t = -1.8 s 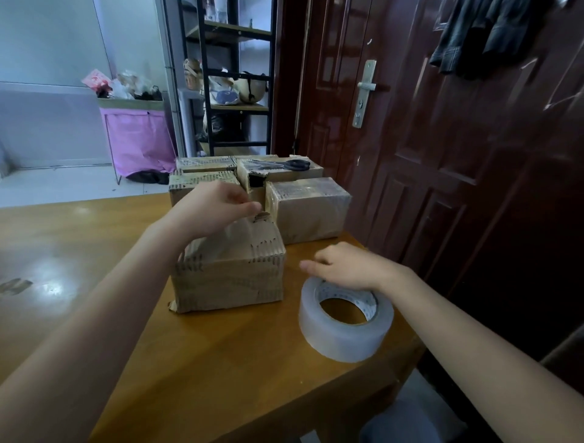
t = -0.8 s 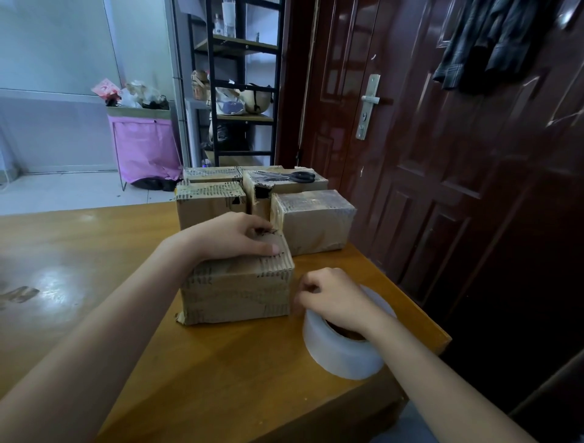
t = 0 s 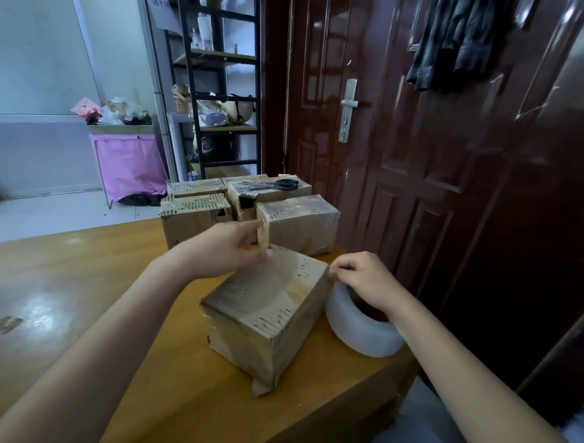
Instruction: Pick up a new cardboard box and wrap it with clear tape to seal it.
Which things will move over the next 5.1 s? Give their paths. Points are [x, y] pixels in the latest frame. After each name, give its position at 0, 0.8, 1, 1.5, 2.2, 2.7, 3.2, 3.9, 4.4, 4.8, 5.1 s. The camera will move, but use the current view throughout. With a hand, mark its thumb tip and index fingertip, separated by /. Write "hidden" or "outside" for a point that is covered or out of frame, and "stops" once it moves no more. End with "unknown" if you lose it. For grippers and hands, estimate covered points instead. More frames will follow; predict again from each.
small cardboard box: [266, 315] [346, 320] [366, 320] stops
roll of clear tape: [367, 320] [480, 282] [527, 292] outside outside outside [522, 130] [549, 237] [507, 268] [470, 274] [470, 282]
left hand: [280, 254]/[268, 221] [355, 285]/[326, 245] [426, 249]/[377, 220] outside/[544, 271] outside [493, 148]/[493, 158] [427, 164]/[436, 165] [308, 164]/[314, 168] [290, 226]/[293, 241] [279, 234]/[283, 247] [283, 258]/[287, 267]
right hand: [328, 269]/[322, 280] [470, 210]/[484, 230] [502, 200]/[520, 226] [560, 237]/[563, 254] outside outside [567, 131]/outside outside/[502, 187] [536, 255]/[495, 210] [503, 268]/[455, 227] [501, 280]/[446, 239]

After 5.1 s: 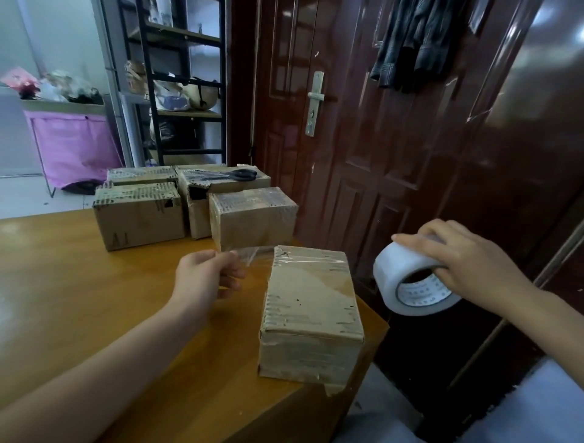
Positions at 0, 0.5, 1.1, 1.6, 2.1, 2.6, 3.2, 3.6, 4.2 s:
small cardboard box: [310, 315] [322, 315] [329, 296] [321, 290] [321, 289] [330, 289] [301, 281] [294, 288] [305, 284]
roll of clear tape: [418, 277] [393, 292] [416, 254] [341, 211] [364, 216] [479, 363] [401, 311] [382, 308] [389, 262]
left hand: [233, 253]/[237, 263] [287, 279]/[277, 280] [279, 200]/[285, 206] [368, 308]/[322, 252] [337, 310]/[321, 259] [334, 313]/[315, 267] [284, 255]/[275, 238] [267, 251]/[285, 229] [312, 250]/[295, 247]
right hand: [447, 274]/[398, 234] [418, 291]/[371, 266] [406, 216]/[355, 207] [337, 186]/[310, 160] [373, 233]/[399, 176] [488, 347]/[419, 306] [409, 288]/[353, 259] [381, 278]/[328, 266] [392, 246]/[394, 206]

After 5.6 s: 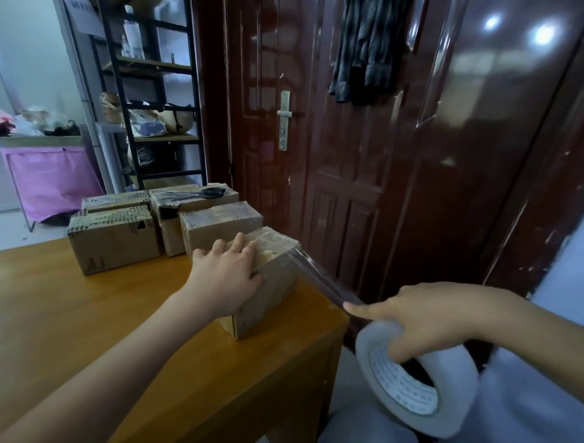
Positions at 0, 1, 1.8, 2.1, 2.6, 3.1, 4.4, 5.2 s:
small cardboard box: [260, 279] [240, 290] [245, 283] [245, 287] [250, 287] [265, 284] [259, 287] [255, 288]
roll of clear tape: [416, 376] [338, 306] [307, 229] [282, 217] [286, 216] [410, 373] [338, 251] [289, 219]
left hand: [264, 269]/[254, 235] [227, 252]/[248, 244] [249, 255]/[250, 246] [253, 249]/[255, 247] [265, 274]/[247, 242] [273, 272]/[254, 253] [273, 259]/[270, 259] [273, 268]/[255, 238]
right hand: [391, 349]/[335, 299] [323, 292]/[290, 260] [297, 205]/[286, 181] [278, 193]/[273, 165] [293, 232]/[305, 184] [406, 346]/[342, 312] [313, 227]/[296, 189] [286, 242]/[313, 199]

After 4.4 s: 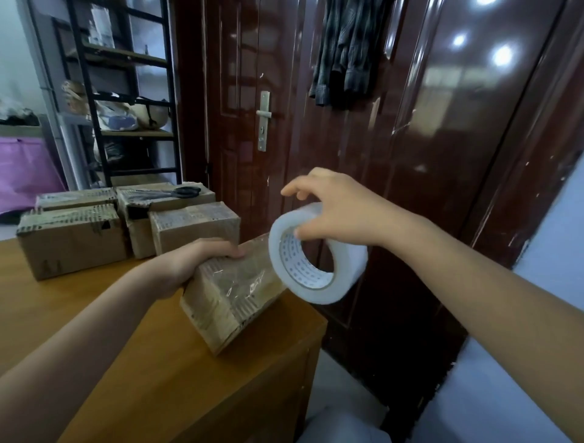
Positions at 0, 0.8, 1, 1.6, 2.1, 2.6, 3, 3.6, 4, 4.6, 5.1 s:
small cardboard box: [235, 292] [231, 293] [228, 297] [243, 284] [224, 292] [231, 301] [234, 292] [231, 287] [232, 286] [241, 281] [219, 295]
roll of clear tape: [318, 254] [268, 221] [257, 218] [381, 386] [323, 317] [326, 315] [302, 241] [268, 218] [276, 225] [368, 367] [314, 320]
left hand: [251, 263]/[248, 262] [250, 272]/[232, 241] [250, 269]/[228, 241] [251, 262]/[228, 248] [207, 249]/[204, 265] [260, 288]/[249, 247] [258, 263]/[251, 237] [249, 271]/[235, 243] [249, 270]/[230, 242] [250, 254]/[227, 254] [209, 248]/[204, 263]
right hand: [292, 229]/[276, 190] [264, 245]/[293, 201] [259, 235]/[280, 192] [377, 365]/[316, 322] [306, 301]/[266, 276] [317, 306]/[272, 276] [277, 220]/[247, 192] [272, 215]/[275, 177] [281, 242]/[284, 184] [368, 347]/[304, 295] [305, 299]/[253, 271]

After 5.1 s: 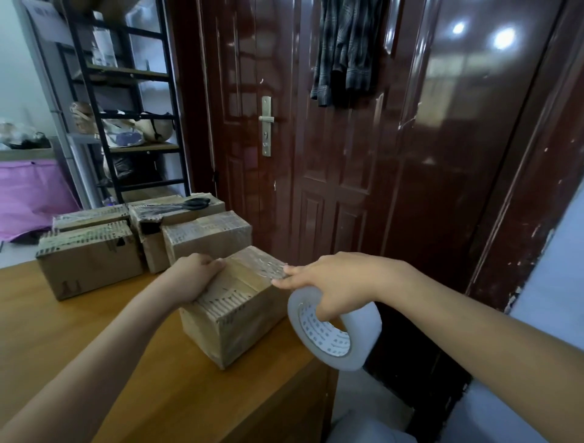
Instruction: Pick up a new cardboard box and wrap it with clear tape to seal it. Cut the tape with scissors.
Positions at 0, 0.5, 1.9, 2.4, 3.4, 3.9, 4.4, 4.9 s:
small cardboard box: [235, 306] [239, 317] [241, 314] [247, 303] [216, 303] [221, 298] stops
roll of clear tape: [334, 327] [334, 330] [274, 232] [385, 382] [298, 316] stops
left hand: [223, 259]/[219, 274] [276, 291]/[264, 260] [261, 290]/[240, 232] [261, 288]/[244, 239] [236, 260]/[232, 253] [246, 258]/[232, 253] [251, 257]/[234, 261] [247, 263]/[244, 252]
right hand: [324, 306]/[269, 279] [333, 328]/[284, 269] [276, 247]/[278, 188] [371, 363]/[319, 312] [274, 297]/[242, 264] [236, 197]/[222, 208] [190, 203]/[195, 208] [205, 204]/[200, 203]

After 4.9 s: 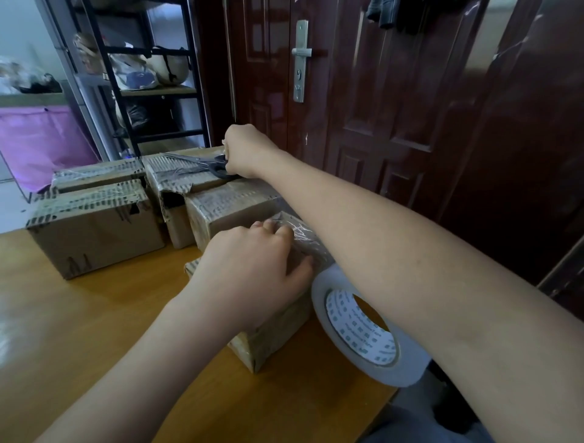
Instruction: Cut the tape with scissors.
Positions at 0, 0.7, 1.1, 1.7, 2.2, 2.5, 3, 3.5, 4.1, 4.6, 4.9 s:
small cardboard box: [269, 301] [294, 303] [289, 298] [280, 292] [279, 289] [275, 287] [275, 271] [276, 267] stops
roll of clear tape: [370, 329] [370, 329] [370, 329] [399, 322] [395, 335] [376, 317] [395, 337] [402, 343] [402, 341] [401, 341] [398, 339]
black-handled scissors: [208, 164] [260, 104] [406, 189] [490, 291] [489, 301] [480, 260] [401, 235] [383, 237] [382, 246] [384, 245] [402, 204]
left hand: [318, 258]/[298, 232] [336, 252]/[303, 231] [328, 247]/[299, 221] [316, 234]/[282, 239] [315, 241]/[325, 222] [353, 244]/[325, 235] [371, 256]/[335, 235] [385, 269]/[331, 240] [386, 269]/[335, 238] [386, 268]/[335, 239] [391, 266]/[330, 238]
right hand: [237, 160]/[232, 159] [270, 131]/[283, 122] [366, 192]/[380, 196] [439, 307]/[429, 304] [441, 313]/[452, 318] [451, 289]/[443, 264] [398, 245]/[424, 209] [379, 234]/[409, 208] [408, 219]/[416, 226] [415, 222]/[417, 224] [399, 215]/[422, 200]

